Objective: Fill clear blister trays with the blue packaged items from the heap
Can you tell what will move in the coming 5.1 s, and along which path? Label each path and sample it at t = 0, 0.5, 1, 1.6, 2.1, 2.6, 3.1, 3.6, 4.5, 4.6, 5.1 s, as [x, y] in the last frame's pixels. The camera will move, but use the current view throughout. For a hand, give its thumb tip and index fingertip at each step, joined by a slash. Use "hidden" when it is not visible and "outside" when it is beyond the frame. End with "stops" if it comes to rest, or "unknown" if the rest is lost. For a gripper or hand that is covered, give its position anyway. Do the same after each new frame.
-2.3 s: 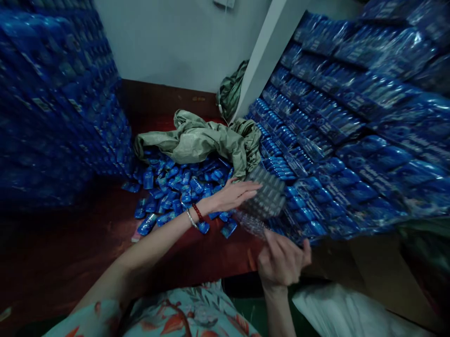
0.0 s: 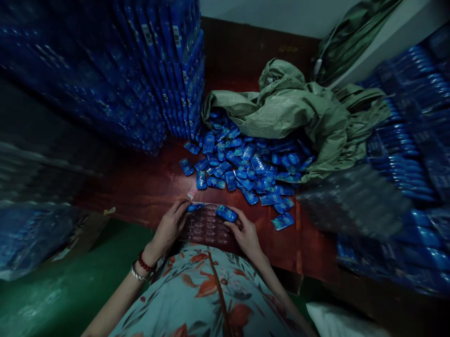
small blue packet: [195, 207] [202, 207] stops
small blue packet: [226, 213] [218, 208] stops
small blue packet: hidden hidden hidden hidden [173, 195] [182, 200] [192, 205] [203, 210] stops
small blue packet: hidden hidden hidden hidden [244, 205] [235, 208] [226, 210] [217, 213] stops
left hand: [188, 213]/[194, 204] [186, 214]/[197, 209] [196, 212]/[202, 210] [205, 189]/[207, 178] [171, 202]/[173, 189] [193, 219]/[203, 209] [201, 219]/[210, 213] [188, 168]/[185, 159] [193, 228]/[206, 218] [195, 227]/[208, 218] [203, 224]/[210, 221]
right hand: [227, 221]/[227, 208] [220, 214]/[220, 205] [219, 209]/[214, 203] [217, 185]/[212, 180] [244, 208]/[243, 199] [225, 220]/[214, 214] [217, 216]/[208, 207] [226, 185]/[227, 174] [221, 229]/[210, 222] [216, 226]/[209, 222] [215, 222]/[208, 217]

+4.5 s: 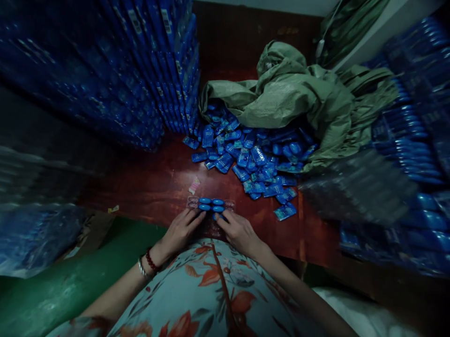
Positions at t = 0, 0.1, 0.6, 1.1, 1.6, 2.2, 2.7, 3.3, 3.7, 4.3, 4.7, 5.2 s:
clear blister tray: [210, 219] [210, 219] [210, 219] [210, 219] [210, 219] [210, 219] [210, 219] [216, 202] [210, 204] stops
small blue packet: hidden hidden [199, 157] [198, 158] [183, 179] hidden hidden [204, 208] stops
small blue packet: hidden hidden hidden [262, 190] [251, 213] hidden hidden [218, 206] stops
small blue packet: hidden hidden hidden hidden hidden [202, 159] [202, 159] [202, 159] [203, 157] [184, 219] [190, 217] [197, 215]
small blue packet: hidden hidden hidden hidden [240, 202] [240, 202] [240, 202] [243, 200] [247, 203] [225, 216] [218, 219] [218, 215]
left hand: [196, 222]/[208, 212] [198, 221]/[210, 212] [205, 218]/[212, 214] [198, 159]/[196, 151] [181, 182]/[183, 175] [194, 221]/[203, 212] [202, 215]/[208, 213] [195, 201]/[200, 195] [204, 160]/[202, 154] [180, 223]/[181, 216] [197, 224]/[208, 214] [205, 225]/[213, 219]
right hand: [224, 222]/[213, 216] [219, 219]/[211, 216] [217, 216]/[211, 211] [259, 193]/[258, 183] [251, 216]/[250, 210] [225, 222]/[215, 216] [222, 213]/[211, 204] [240, 208]/[237, 199] [247, 206]/[249, 205] [236, 222]/[219, 213] [231, 224]/[214, 219] [221, 219]/[209, 214]

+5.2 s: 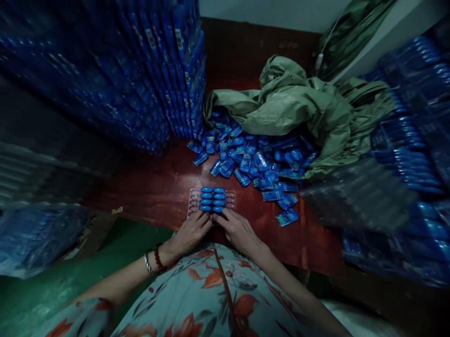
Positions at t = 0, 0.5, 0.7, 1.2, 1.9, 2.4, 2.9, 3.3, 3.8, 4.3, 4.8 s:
clear blister tray: [212, 205] [212, 205] [212, 205] [212, 205] [212, 205] [215, 192] [212, 189] [212, 188] [222, 188] [222, 184] [220, 185]
small blue packet: [207, 190] [207, 190] [207, 190] [207, 190] [207, 190] [209, 178] [206, 179] [203, 179] hidden hidden hidden
small blue packet: [219, 191] [219, 191] [219, 191] [219, 191] [219, 191] [222, 176] [218, 168] [216, 166] hidden hidden hidden
small blue packet: [207, 196] [207, 196] [207, 196] [207, 196] [207, 196] [209, 182] [206, 183] hidden hidden hidden hidden
small blue packet: [219, 197] [219, 197] [219, 197] [219, 197] [219, 197] [222, 181] [218, 175] hidden hidden hidden hidden
small blue packet: [206, 202] [206, 202] [206, 202] [206, 202] [206, 202] [208, 188] [206, 191] hidden hidden hidden hidden
small blue packet: [219, 203] [219, 203] [219, 203] [219, 203] [219, 203] [222, 187] [219, 181] hidden hidden hidden hidden
small blue packet: [205, 208] [205, 208] [205, 208] [205, 208] [205, 208] [209, 193] [206, 192] hidden hidden hidden hidden
small blue packet: [218, 210] [218, 210] [218, 210] [218, 210] [218, 210] [222, 193] [219, 188] hidden hidden hidden hidden
small blue packet: [200, 217] [206, 215] [206, 215] [206, 215] [206, 215] [209, 197] [207, 190] hidden hidden hidden hidden
small blue packet: [220, 219] [219, 216] [219, 216] [219, 216] [219, 216] [222, 198] [219, 188] hidden hidden hidden hidden
small blue packet: [201, 158] [200, 158] [194, 170] [176, 205] [205, 227] hidden hidden hidden hidden hidden hidden
small blue packet: [217, 168] [215, 168] [215, 168] [235, 226] [224, 214] [218, 207] [216, 197] [217, 198] [218, 199] [220, 199] [236, 203]
left hand: [207, 228]/[215, 223] [200, 163]/[198, 157] [202, 160]/[201, 159] [179, 206]/[175, 199] [201, 236]/[210, 228] [204, 210]/[213, 209] [205, 199]/[210, 200] [203, 197]/[208, 192] [215, 180]/[216, 166] [221, 183]/[222, 167] [223, 184]/[225, 169]
right hand: [223, 223]/[212, 218] [229, 172]/[219, 167] [230, 171]/[221, 168] [238, 229]/[235, 220] [228, 229]/[216, 226] [222, 212]/[213, 204] [221, 196]/[217, 191] [223, 197]/[216, 188] [235, 199]/[232, 191] [219, 202]/[215, 195] [248, 214]/[236, 211]

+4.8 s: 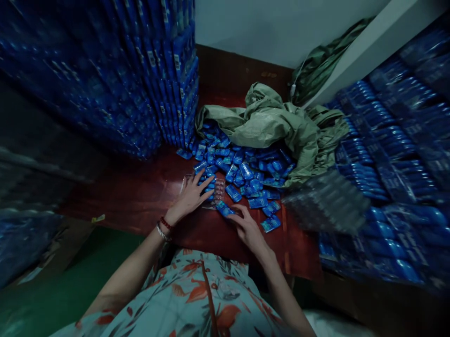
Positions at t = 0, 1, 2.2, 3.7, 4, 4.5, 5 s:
clear blister tray: [209, 192] [207, 194] [194, 204] stops
small blue packet: [224, 210] [212, 205] [199, 216] stops
small blue packet: hidden [185, 154] hidden [178, 185] stops
small blue packet: hidden hidden [231, 192] [219, 183] [221, 181] [212, 188] [213, 190]
left hand: [212, 191]/[214, 177] [211, 191]/[212, 178] [190, 158]/[187, 152] [170, 190]/[180, 185] [173, 190]/[183, 189] [178, 188]/[186, 185] [201, 169]/[203, 162]
right hand: [235, 221]/[224, 218] [215, 210]/[207, 204] [234, 197]/[231, 187] [222, 185]/[220, 185] [224, 182]/[222, 182] [214, 191]/[212, 188] [212, 171]/[204, 166]

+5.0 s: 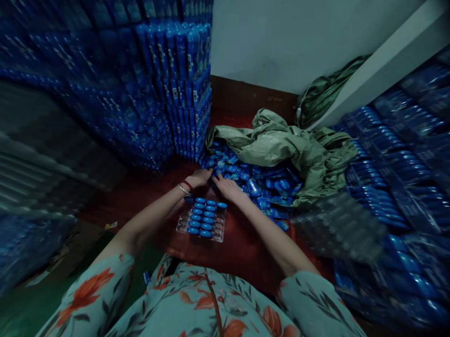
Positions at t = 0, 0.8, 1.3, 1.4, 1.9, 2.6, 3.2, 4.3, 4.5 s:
small blue packet: hidden [192, 170] [192, 170] [192, 170] [190, 171] [170, 216] hidden [185, 212] [185, 212]
small blue packet: hidden [233, 197] [233, 197] [233, 197] [236, 195] [219, 216] [214, 217] stops
small blue packet: hidden hidden hidden hidden hidden hidden hidden [201, 181] [161, 195]
small blue packet: hidden hidden hidden hidden hidden hidden hidden [233, 224] [222, 227]
left hand: [210, 183]/[212, 176] [179, 209]/[182, 205] [183, 211]/[192, 209] [181, 209]/[190, 205] [190, 177]/[192, 173] [165, 219]/[167, 212] [181, 218]/[188, 217] [199, 182]/[203, 180] [164, 197]/[162, 192]
right hand: [220, 185]/[212, 180] [227, 217]/[220, 210] [223, 216]/[215, 208] [229, 214]/[220, 205] [237, 204]/[232, 193] [227, 220]/[219, 214] [233, 202]/[226, 194] [233, 227]/[233, 224] [225, 230]/[222, 224]

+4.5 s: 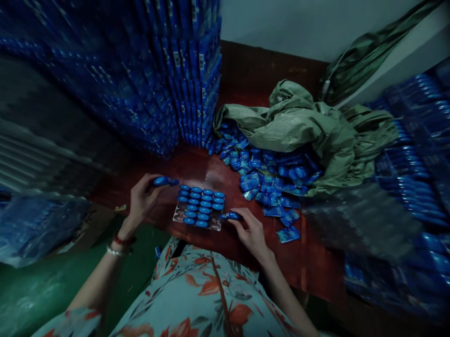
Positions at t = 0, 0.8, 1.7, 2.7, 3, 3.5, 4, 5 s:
small blue packet: [165, 182] [181, 213] [191, 207] [195, 204] [195, 204] [195, 204] [195, 204] hidden
small blue packet: [230, 216] [220, 214] [231, 211] stops
small blue packet: hidden hidden hidden [236, 169] [174, 196] [191, 212] hidden hidden
small blue packet: hidden hidden hidden [250, 224] [236, 223] [233, 220] [230, 217] [230, 217]
small blue packet: hidden hidden hidden [254, 212] [254, 212] [254, 212] [252, 211] [243, 231]
left hand: [169, 184]/[167, 178] [171, 218]/[180, 210] [184, 211]/[195, 201] [234, 174]/[237, 171] [171, 201]/[171, 195] [180, 220]/[193, 213] [187, 212]/[199, 207] [249, 199]/[253, 192]
right hand: [232, 218]/[229, 212] [226, 218]/[219, 218] [255, 194]/[246, 180] [255, 233]/[251, 225] [242, 230]/[237, 221] [235, 221]/[223, 214] [251, 221]/[247, 207] [253, 238]/[248, 231]

